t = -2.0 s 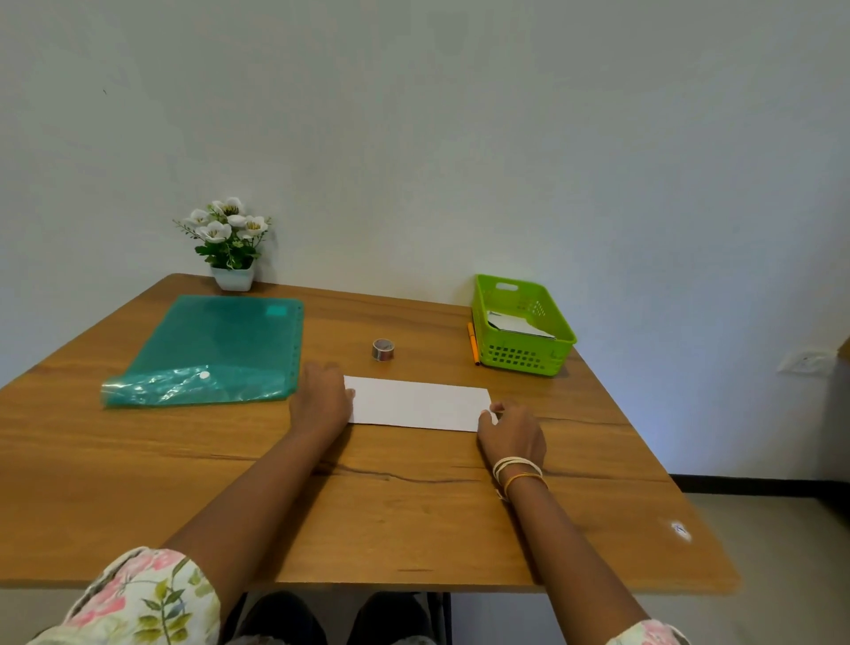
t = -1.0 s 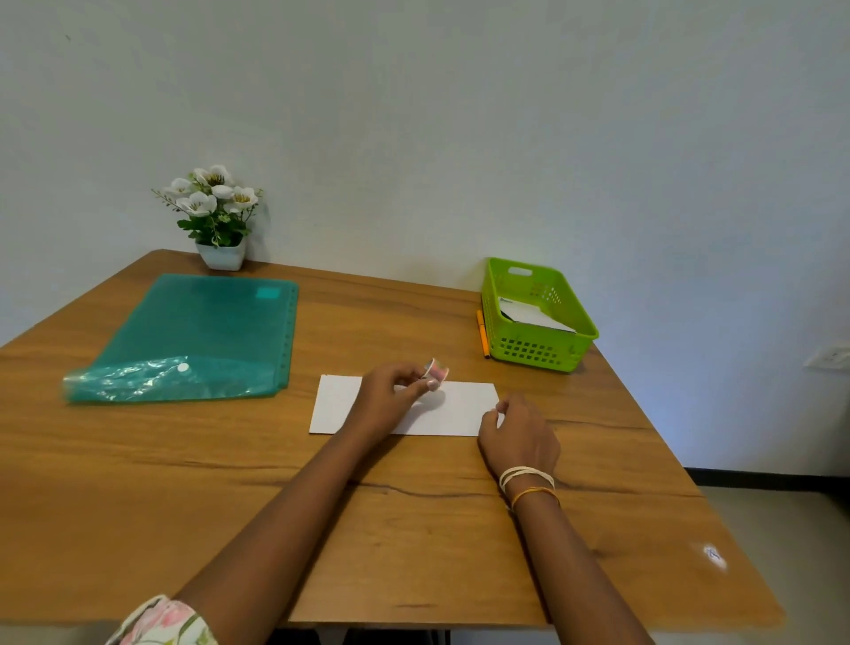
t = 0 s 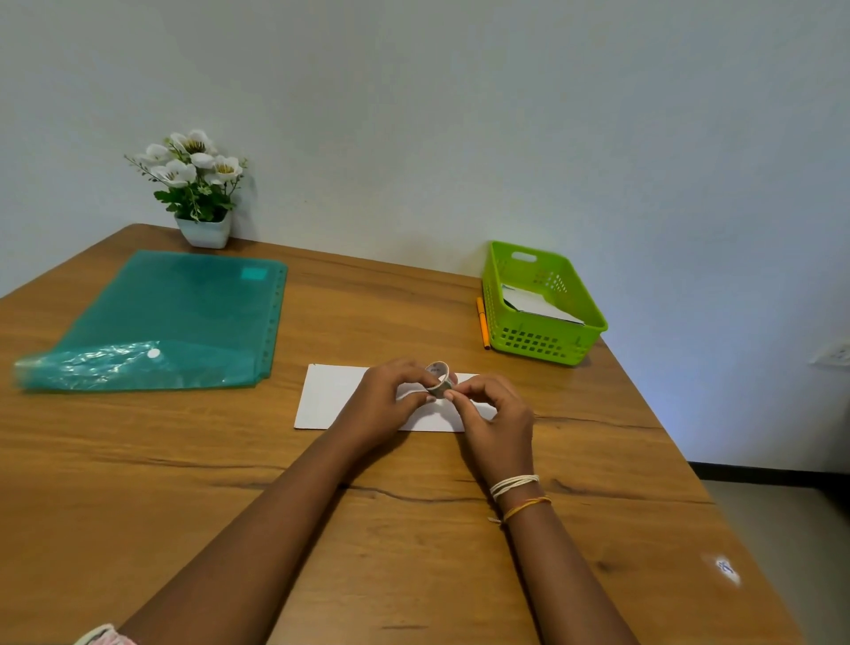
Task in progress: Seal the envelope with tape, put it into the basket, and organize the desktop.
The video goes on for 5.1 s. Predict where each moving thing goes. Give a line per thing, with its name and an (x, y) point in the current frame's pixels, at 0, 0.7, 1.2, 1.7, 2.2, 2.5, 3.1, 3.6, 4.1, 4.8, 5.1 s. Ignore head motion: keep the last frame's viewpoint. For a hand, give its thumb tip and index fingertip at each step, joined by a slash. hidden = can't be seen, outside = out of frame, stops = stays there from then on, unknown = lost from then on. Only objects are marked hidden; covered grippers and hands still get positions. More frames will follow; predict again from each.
small roll of patterned tape: (438, 376) (432, 378) (411, 351) stops
stamp-like piece of tape: hidden (445, 391) (461, 385) (472, 380) (483, 367) (481, 384) stops
left hand: (432, 391)/(442, 382) (430, 388)/(429, 383) (408, 357)/(406, 349) (443, 366)/(443, 359) (471, 362)/(472, 360) (470, 377)/(474, 376) (476, 400)/(476, 372) (471, 401)/(483, 379) (470, 400)/(482, 384) (472, 400)/(478, 375) (473, 396)/(484, 374)
right hand: (452, 394)/(454, 394) (457, 394)/(456, 391) (468, 386)/(474, 386) (478, 386)/(481, 382) (484, 378)/(484, 380) (487, 385)/(487, 382) (490, 387)/(495, 390) (489, 386)/(494, 395) (501, 379)/(497, 381) (496, 388)/(493, 378) (501, 391)/(498, 387)

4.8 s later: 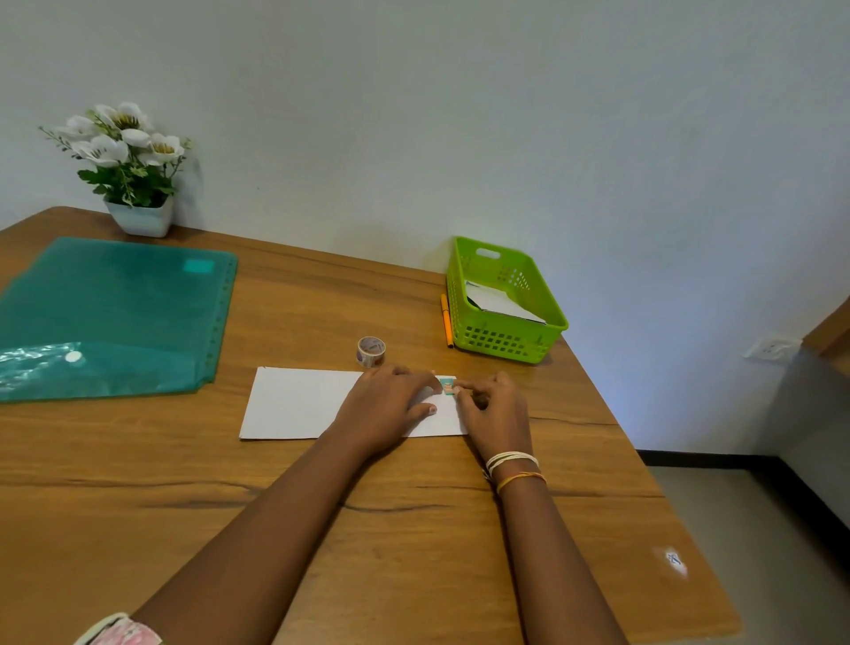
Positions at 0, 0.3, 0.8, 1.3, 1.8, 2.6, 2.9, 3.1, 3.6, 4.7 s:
white envelope: (356, 403) (356, 403) (353, 410) (364, 452) (394, 503) (432, 481) (422, 481) (435, 446) (510, 344) (504, 295)
stamp-like piece of tape: (448, 386) (447, 385) (446, 384) (427, 388) (405, 395) (367, 354) (356, 353) (389, 321) (501, 251) hidden
left hand: (435, 401)/(441, 375) (435, 397)/(446, 374) (430, 397)/(434, 369) (418, 411)/(403, 385) (406, 429)/(370, 407) (403, 354)/(367, 371) (388, 354)/(359, 370) (422, 367)/(394, 375) (464, 402)/(459, 402) (477, 302)/(478, 295)
right hand: (458, 388)/(456, 377) (464, 390)/(461, 386) (462, 387)/(461, 385) (455, 426)/(459, 403) (458, 430)/(446, 407) (437, 442)/(444, 400) (434, 442)/(441, 399) (447, 413)/(458, 376) (529, 330)/(534, 316) (536, 297)/(542, 310)

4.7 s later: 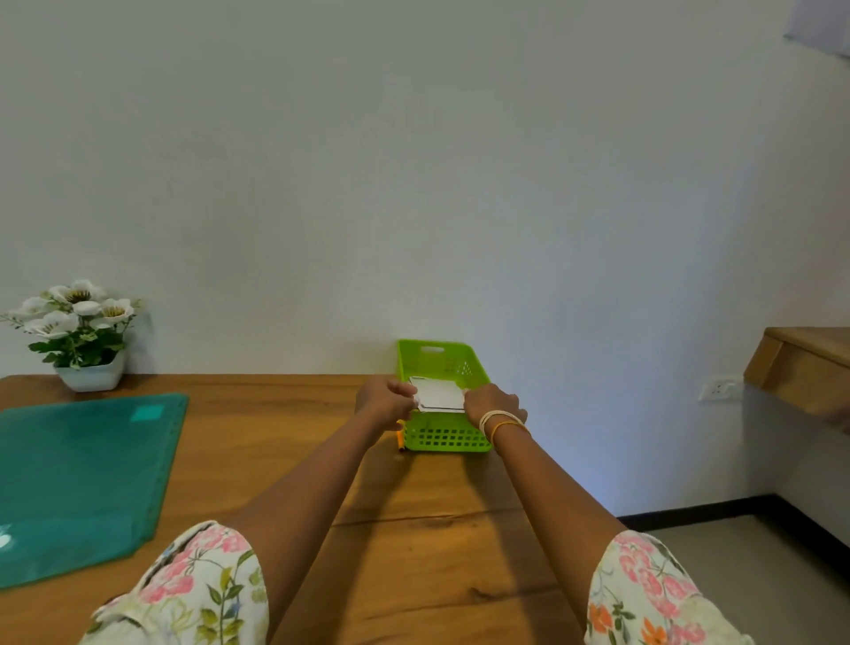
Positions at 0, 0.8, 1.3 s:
small roll of patterned tape: hidden (317, 471) (328, 431)
left hand: (414, 404)/(415, 397) (320, 482)/(294, 442) (330, 437)/(324, 417)
right hand: (469, 389)/(480, 399) (366, 481)/(375, 450) (374, 449)/(389, 446)

